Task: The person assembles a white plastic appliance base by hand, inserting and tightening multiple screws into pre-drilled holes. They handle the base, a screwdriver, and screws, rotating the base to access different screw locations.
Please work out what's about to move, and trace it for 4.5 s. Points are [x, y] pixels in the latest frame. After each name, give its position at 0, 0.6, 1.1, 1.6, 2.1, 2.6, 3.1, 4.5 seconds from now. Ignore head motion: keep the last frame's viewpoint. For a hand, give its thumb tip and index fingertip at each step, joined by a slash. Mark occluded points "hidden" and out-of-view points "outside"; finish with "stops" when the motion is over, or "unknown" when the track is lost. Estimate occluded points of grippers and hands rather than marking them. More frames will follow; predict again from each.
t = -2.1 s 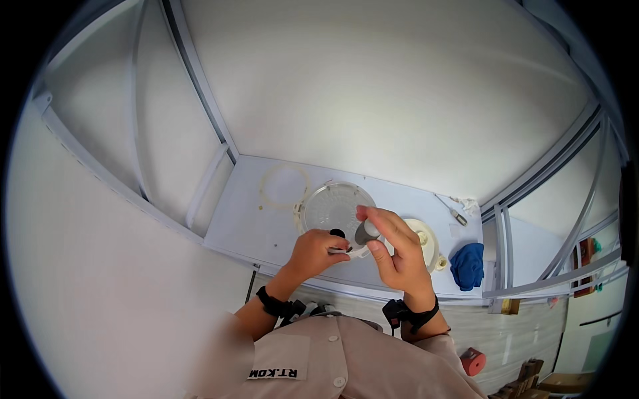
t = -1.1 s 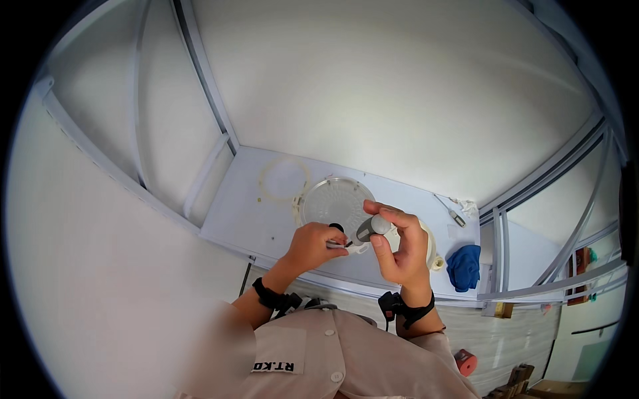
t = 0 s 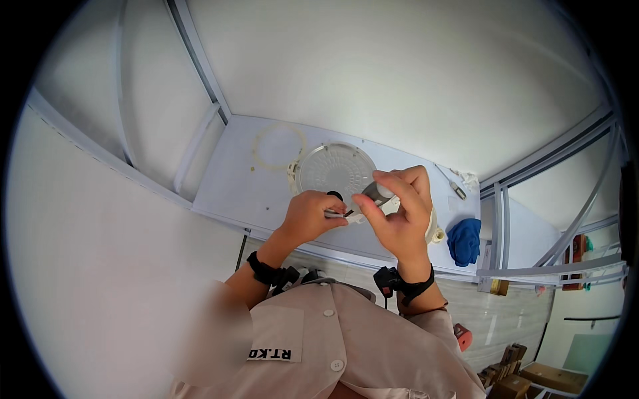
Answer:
round white appliance base with metal plate: [333, 180] [334, 178] [336, 179] [337, 181] [340, 184] [345, 180] stops
large grey-handled screwdriver: [372, 196] [365, 194] [399, 191] [384, 198] [379, 208] [365, 219] [384, 217] [423, 221]
left hand: [345, 222]/[341, 211] [346, 220]/[341, 210] [347, 218]/[340, 211] [342, 217]/[340, 212] [325, 220]/[325, 212] [319, 204]/[321, 195] [345, 210]/[347, 208] [344, 211]/[341, 206]
right hand: [357, 202]/[371, 172] [356, 201]/[366, 168] [396, 199]/[425, 153] [382, 204]/[371, 179] [366, 218]/[367, 187] [350, 223]/[353, 197] [368, 217]/[373, 195] [444, 214]/[451, 205]

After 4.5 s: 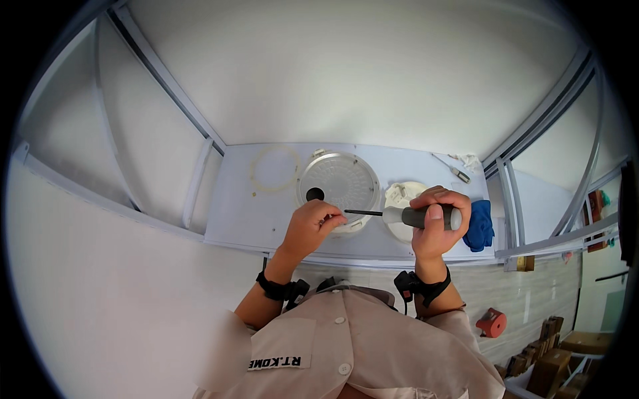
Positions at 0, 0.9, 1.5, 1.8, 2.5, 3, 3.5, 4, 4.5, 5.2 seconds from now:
large grey-handled screwdriver: [411, 216] [413, 212] [409, 212] [399, 200] [385, 198] [376, 204] [354, 203] [353, 211] stops
left hand: [342, 220]/[338, 215] [340, 223]/[334, 217] [339, 226]/[330, 222] [349, 229]/[340, 224] [344, 234]/[343, 223] stops
right hand: [431, 205]/[438, 195] [439, 195]/[443, 188] [436, 194]/[443, 184] [406, 199]/[437, 168] [378, 199]/[407, 170] [357, 211]/[388, 181] [346, 208]/[345, 178] [343, 221]/[343, 183] [357, 216]/[348, 190] [347, 222]/[344, 193]

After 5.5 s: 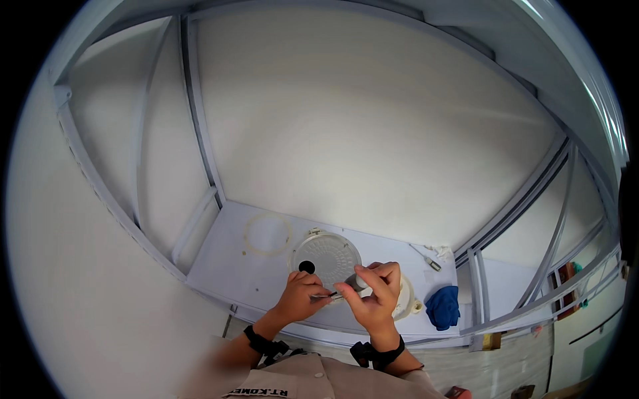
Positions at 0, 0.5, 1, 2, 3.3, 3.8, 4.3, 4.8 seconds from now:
large grey-handled screwdriver: [353, 283] [355, 281] [351, 277] [347, 275] [341, 273] [388, 267] [354, 287] [334, 296]
left hand: [329, 301]/[328, 297] [327, 302]/[327, 296] [327, 301]/[328, 297] [327, 301]/[326, 298] [329, 299]/[326, 295] [328, 298]/[327, 294] [327, 296]/[326, 295] [298, 286]/[300, 284]
right hand: [349, 284]/[356, 265] [342, 283]/[357, 260] [340, 281]/[353, 254] [336, 281]/[346, 255] [332, 279]/[345, 250] [367, 269]/[381, 242] [348, 295]/[348, 279] [325, 305]/[329, 288]

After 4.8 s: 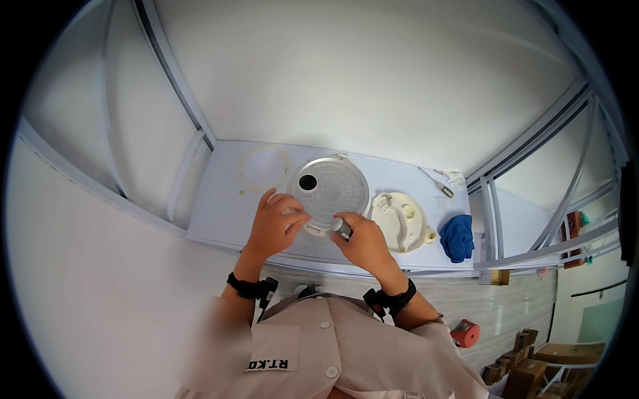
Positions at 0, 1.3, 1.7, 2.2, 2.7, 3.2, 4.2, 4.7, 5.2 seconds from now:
large grey-handled screwdriver: [342, 228] [338, 231] [363, 224] [397, 221] [415, 224] [409, 221] [400, 212] [399, 211] [393, 201]
left hand: [302, 220]/[304, 218] [321, 228]/[320, 220] [326, 226]/[319, 221] [322, 222]/[319, 218] [336, 223]/[339, 216] [336, 225]/[336, 218] [332, 226]/[334, 221] stops
right hand: [333, 239]/[337, 219] [331, 239]/[337, 222] [347, 228]/[353, 215] [372, 219]/[382, 207] [441, 228]/[429, 202] [433, 226]/[423, 201] [407, 199]/[420, 177] [404, 198]/[428, 174] [409, 195]/[423, 164]

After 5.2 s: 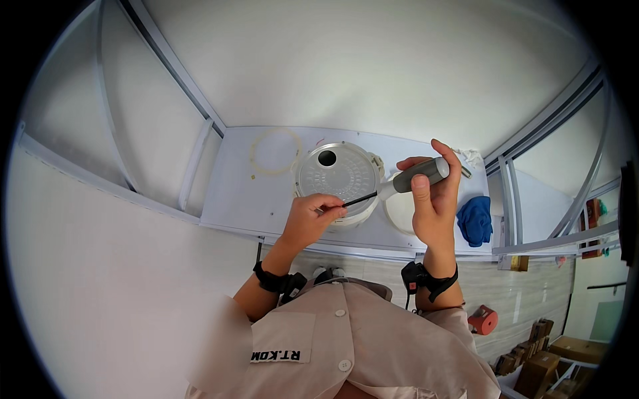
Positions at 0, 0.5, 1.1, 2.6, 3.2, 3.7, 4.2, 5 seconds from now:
large grey-handled screwdriver: [401, 182] [386, 186] [376, 193] [359, 201] [362, 198] [357, 199] [353, 199] [363, 194]
left hand: [343, 211]/[340, 204] [346, 220]/[349, 200] [346, 224]/[347, 206] [343, 221]/[342, 212] stops
right hand: [417, 174]/[432, 141] [385, 190]/[405, 150] [367, 201]/[387, 160] [355, 209]/[355, 173] [347, 213]/[365, 171] [347, 213]/[359, 176] [349, 217]/[353, 184] [348, 201]/[375, 181]

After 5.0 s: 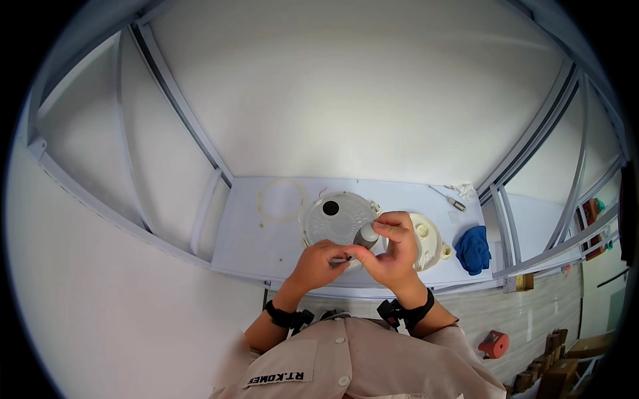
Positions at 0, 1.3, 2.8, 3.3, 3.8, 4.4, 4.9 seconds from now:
large grey-handled screwdriver: [365, 237] [353, 239] [363, 240] [359, 240] [352, 239] stops
right hand: [352, 244]/[374, 225] [346, 250]/[348, 215] [351, 246]/[360, 218] [350, 256]/[355, 225] [346, 251]/[346, 222] [347, 253]/[344, 223] [343, 247]/[356, 215]

